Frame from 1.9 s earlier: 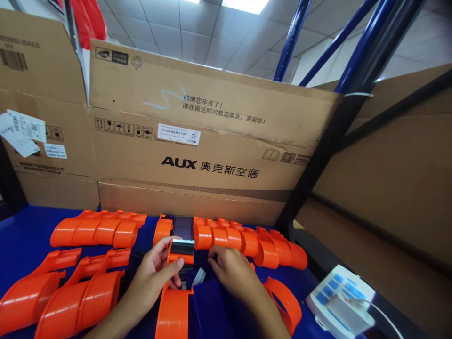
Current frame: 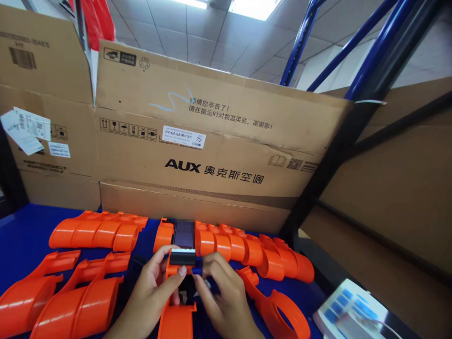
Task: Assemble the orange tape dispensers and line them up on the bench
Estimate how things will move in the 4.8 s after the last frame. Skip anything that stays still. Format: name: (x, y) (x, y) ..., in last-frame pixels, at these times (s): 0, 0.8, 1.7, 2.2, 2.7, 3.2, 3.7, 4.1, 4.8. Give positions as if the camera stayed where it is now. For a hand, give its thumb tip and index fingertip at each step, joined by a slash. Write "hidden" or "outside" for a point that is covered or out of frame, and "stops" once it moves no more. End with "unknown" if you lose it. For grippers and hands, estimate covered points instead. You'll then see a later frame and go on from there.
orange tape dispenser body: (176, 307) (175, 309) (179, 328) (163, 297) (176, 318) (184, 310) (193, 300) (196, 284) (197, 285)
small blue side cap: (198, 269) (194, 273) (189, 286) (153, 242) (174, 270) (169, 267) (170, 270) stops
curved blue plastic cover: hidden hidden hidden hidden (210, 299) (201, 268) (208, 264) (205, 263) (204, 264)
left hand: (187, 263)/(185, 255) (188, 265)/(185, 249) (197, 294)/(200, 256) (165, 245)/(182, 245) (175, 272)/(192, 256) (171, 273)/(188, 252) (172, 273)/(178, 246) (180, 268)/(174, 238) (182, 270)/(178, 240)
right hand: (189, 277)/(197, 276) (195, 275)/(200, 284) (197, 282)/(204, 271) (213, 286)/(211, 280) (221, 272)/(217, 274) (212, 259)/(208, 247) (212, 267)/(205, 245) (206, 276)/(202, 250) (204, 275)/(201, 249)

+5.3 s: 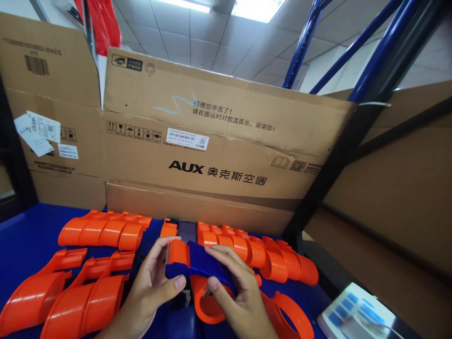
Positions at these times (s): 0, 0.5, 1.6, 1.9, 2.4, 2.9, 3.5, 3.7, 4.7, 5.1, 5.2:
orange tape dispenser body: (201, 283) (200, 252) (203, 277) (167, 237) (155, 222) (151, 235) stops
orange tape dispenser body: (133, 234) (133, 234) (133, 234) (133, 234) (133, 234) (133, 234) (132, 235) (134, 230) (210, 300) (182, 286) (182, 287)
curved blue plastic cover: (208, 264) (201, 276) (219, 245) (182, 212) hidden hidden hidden hidden hidden hidden hidden
left hand: (186, 272)/(180, 236) (181, 270)/(177, 239) (191, 294)/(207, 263) (158, 256)/(176, 222) (152, 234)/(165, 206) (147, 247)/(167, 219) (122, 243)/(147, 218) (125, 238)/(147, 215) (197, 263)/(202, 240) (176, 248)/(177, 230) (176, 248)/(176, 230)
right hand: (208, 275)/(206, 248) (203, 286)/(206, 255) (224, 266)/(215, 250) (239, 257)/(211, 249) (241, 250)/(220, 246) (244, 249)/(222, 246) (246, 249)/(221, 252) (246, 248)/(222, 252) (223, 244)/(218, 261) (226, 258)/(219, 284) (224, 259)/(218, 287)

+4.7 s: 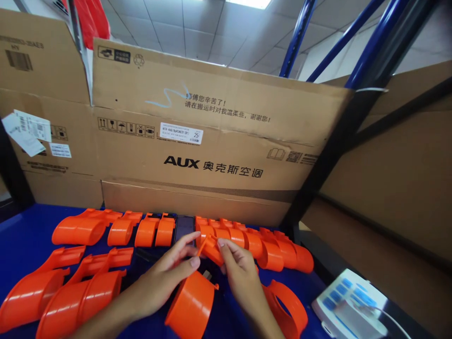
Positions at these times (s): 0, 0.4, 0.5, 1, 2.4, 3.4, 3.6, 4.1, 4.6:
orange tape dispenser body: (196, 290) (170, 279) (171, 279) (172, 283) (186, 291) (178, 295) (175, 295) (180, 299) (177, 298)
serrated metal blade: hidden hidden hidden hidden (219, 239) (217, 244) (217, 246) (209, 248) (206, 243)
left hand: (192, 256)/(198, 234) (172, 242)/(173, 225) (172, 242)/(173, 225) (175, 243)/(176, 228) (184, 257)/(182, 235) (181, 252)/(184, 238) (183, 252)/(185, 240) (187, 258)/(188, 241) (181, 254)/(181, 235)
right hand: (218, 237)/(214, 254) (221, 251)/(216, 275) (220, 251)/(214, 278) (216, 252)/(208, 275) (220, 243)/(218, 253) (219, 246)/(221, 258) (219, 248)/(222, 261) (212, 251)/(215, 262) (217, 247)/(212, 248)

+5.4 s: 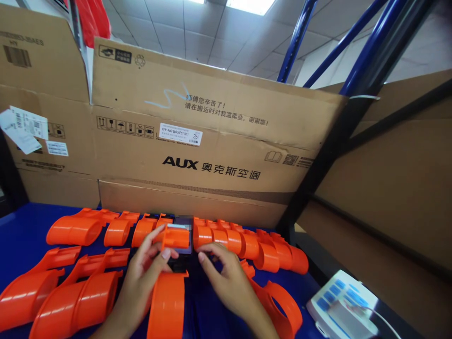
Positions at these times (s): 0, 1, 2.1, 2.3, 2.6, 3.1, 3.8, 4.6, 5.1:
orange tape dispenser body: (169, 287) (175, 286) (176, 290) (174, 288) (175, 291) (173, 292) (172, 293) (169, 294) (172, 299)
small blue side cap: hidden hidden hidden hidden hidden (208, 245) (191, 256) (194, 256) (185, 261)
serrated metal blade: (178, 227) (183, 229) (183, 234) (179, 231) (181, 235) (181, 238) (178, 239) hidden hidden
small black plastic plate: hidden hidden (182, 240) (179, 238) (181, 241) (180, 245) (177, 246) (183, 250) hidden
left hand: (168, 246)/(163, 226) (172, 248)/(168, 227) (176, 252)/(173, 233) (173, 250)/(168, 233) (176, 254)/(171, 234) (178, 252)/(173, 235) (177, 251)/(174, 239) (183, 253)/(181, 234) (190, 267)/(194, 244)
right hand: (199, 254)/(196, 254) (192, 268)/(189, 263) (195, 241)/(190, 229) (202, 241)/(199, 247) (197, 261)/(191, 258) (209, 246)/(208, 245) (192, 257)/(197, 264) (202, 245)/(198, 227) (186, 255)/(191, 251)

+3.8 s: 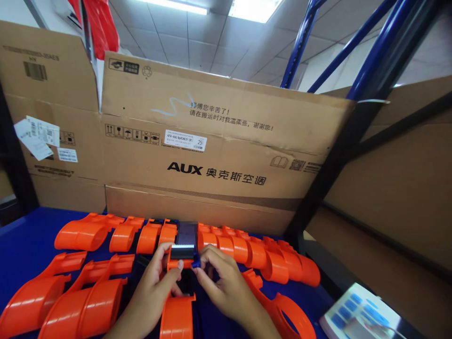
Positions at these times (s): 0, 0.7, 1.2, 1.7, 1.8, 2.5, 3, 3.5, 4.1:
orange tape dispenser body: (177, 303) (174, 304) (178, 311) (167, 301) (170, 306) (182, 313) (178, 303) (192, 282) (180, 264)
small blue side cap: (197, 265) (200, 266) (191, 271) (166, 254) (169, 257) (185, 275) (174, 263) (172, 257) hidden
curved blue plastic cover: hidden hidden hidden hidden hidden (203, 279) (196, 276) (199, 258) (201, 265)
left hand: (182, 259)/(179, 247) (189, 262)/(186, 241) (196, 277)/(200, 252) (170, 252)/(180, 242) (172, 258)/(181, 243) (188, 277)/(193, 254) (176, 263)/(182, 246) (175, 257)/(172, 238) (172, 268)/(170, 233)
right hand: (198, 266)/(203, 273) (208, 254)/(203, 235) (192, 264)/(197, 260) (194, 293)/(203, 296) (191, 314)/(199, 308) (205, 252)/(211, 259) (199, 258)/(204, 270) (203, 261)/(199, 248) (195, 281)/(199, 241)

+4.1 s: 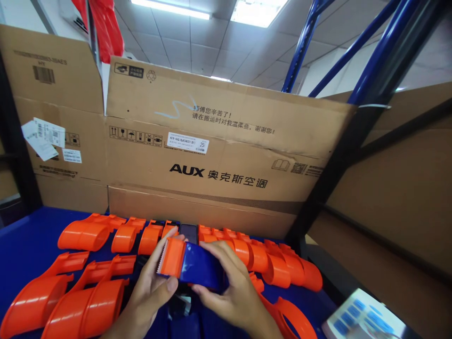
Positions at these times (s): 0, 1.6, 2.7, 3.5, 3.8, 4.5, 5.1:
orange tape dispenser body: (182, 266) (134, 209) (133, 231) (139, 224) (133, 235) stops
orange tape dispenser body: (126, 236) (126, 236) hidden (115, 234) (115, 227) (192, 298) (182, 286)
curved blue plastic cover: (203, 266) (150, 205) hidden hidden hidden hidden hidden
left hand: (175, 269)/(172, 234) (144, 222)/(142, 196) (128, 242)/(149, 216) (105, 244)/(131, 216) (106, 237)/(132, 218) (173, 322)/(219, 298) (190, 243)/(189, 230)
right hand: (197, 282)/(201, 243) (223, 245)/(204, 244) (235, 238)/(214, 248) (234, 240)/(213, 249) (232, 242)/(212, 251) (214, 244)/(209, 254) (211, 246)/(208, 259)

